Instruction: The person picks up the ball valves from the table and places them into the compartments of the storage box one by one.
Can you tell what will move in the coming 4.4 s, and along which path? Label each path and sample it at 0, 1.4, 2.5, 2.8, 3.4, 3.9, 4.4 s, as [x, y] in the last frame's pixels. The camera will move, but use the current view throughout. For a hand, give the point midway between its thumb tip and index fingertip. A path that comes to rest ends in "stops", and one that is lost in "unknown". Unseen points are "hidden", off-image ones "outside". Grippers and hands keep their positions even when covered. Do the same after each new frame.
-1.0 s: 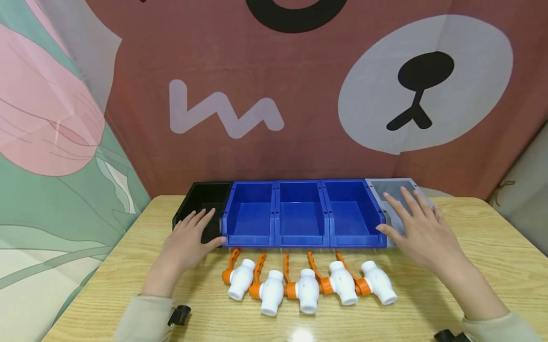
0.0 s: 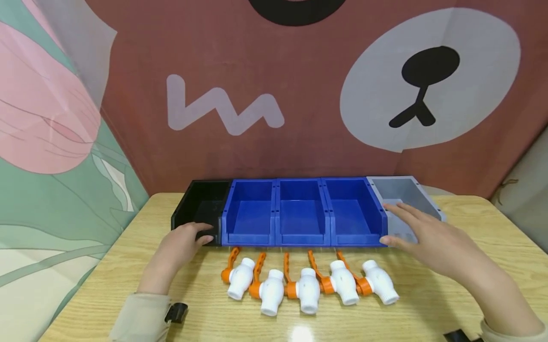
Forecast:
white ball valve with orange handle: [378, 282] [378, 282] [379, 284] [380, 284] [400, 279] [417, 263] [430, 244]
right hand: [384, 222] [374, 294] [384, 295] [385, 298] [401, 293] [417, 280] [432, 261]

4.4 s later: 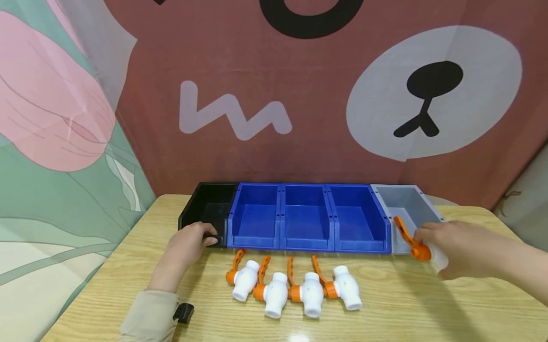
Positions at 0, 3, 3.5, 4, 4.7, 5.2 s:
white ball valve with orange handle: [433, 251] hidden hidden [403, 225] stops

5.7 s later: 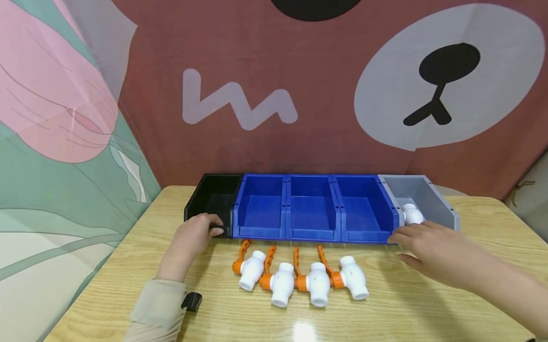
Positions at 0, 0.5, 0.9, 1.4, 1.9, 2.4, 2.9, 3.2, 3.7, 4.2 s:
white ball valve with orange handle: [352, 277] [352, 277] [352, 277] [352, 277] [352, 277] [352, 279] [354, 279] [355, 280] [364, 283] [369, 280]
right hand: [397, 253] [379, 266] [364, 275] [351, 285] [345, 288] [345, 285] [350, 286] [353, 286] [362, 289] [368, 285]

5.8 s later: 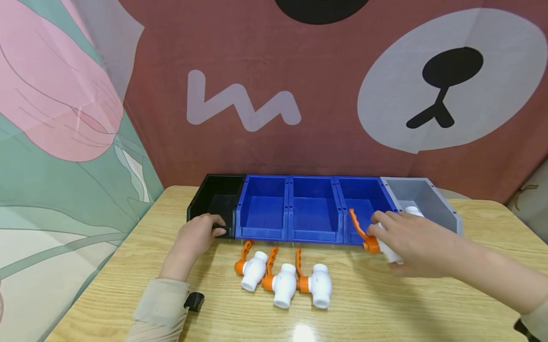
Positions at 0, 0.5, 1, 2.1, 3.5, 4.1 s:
white ball valve with orange handle: [384, 243] [386, 229] [382, 221] [367, 214] [360, 216] [359, 217]
right hand: [382, 252] [383, 240] [381, 230] [364, 222] [358, 222] [359, 224]

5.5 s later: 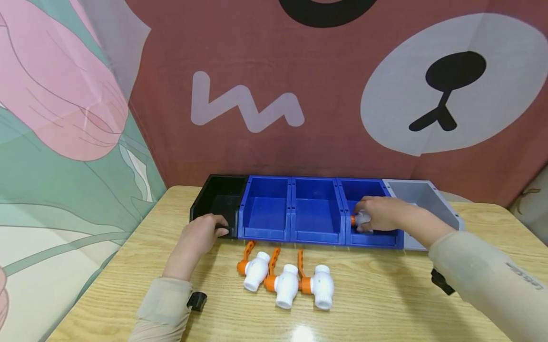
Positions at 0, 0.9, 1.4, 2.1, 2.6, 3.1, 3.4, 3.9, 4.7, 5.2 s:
right hand: [358, 224] [360, 226] [359, 235] [346, 255] [337, 268] [329, 281] [324, 289] [320, 293] stops

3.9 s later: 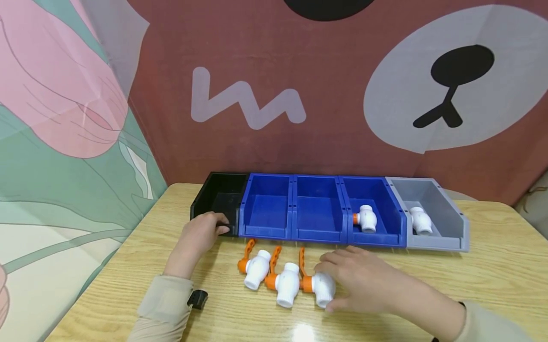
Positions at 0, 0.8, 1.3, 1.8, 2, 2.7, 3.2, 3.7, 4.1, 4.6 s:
white ball valve with orange handle: [322, 285] [322, 285] [322, 286] [326, 282] [327, 279] [326, 255] [326, 238] [325, 226] [322, 220] [320, 212]
right hand: [321, 293] [316, 293] [318, 292] [322, 287] [324, 284] [324, 260] [325, 244] [324, 232] [321, 225] [318, 220]

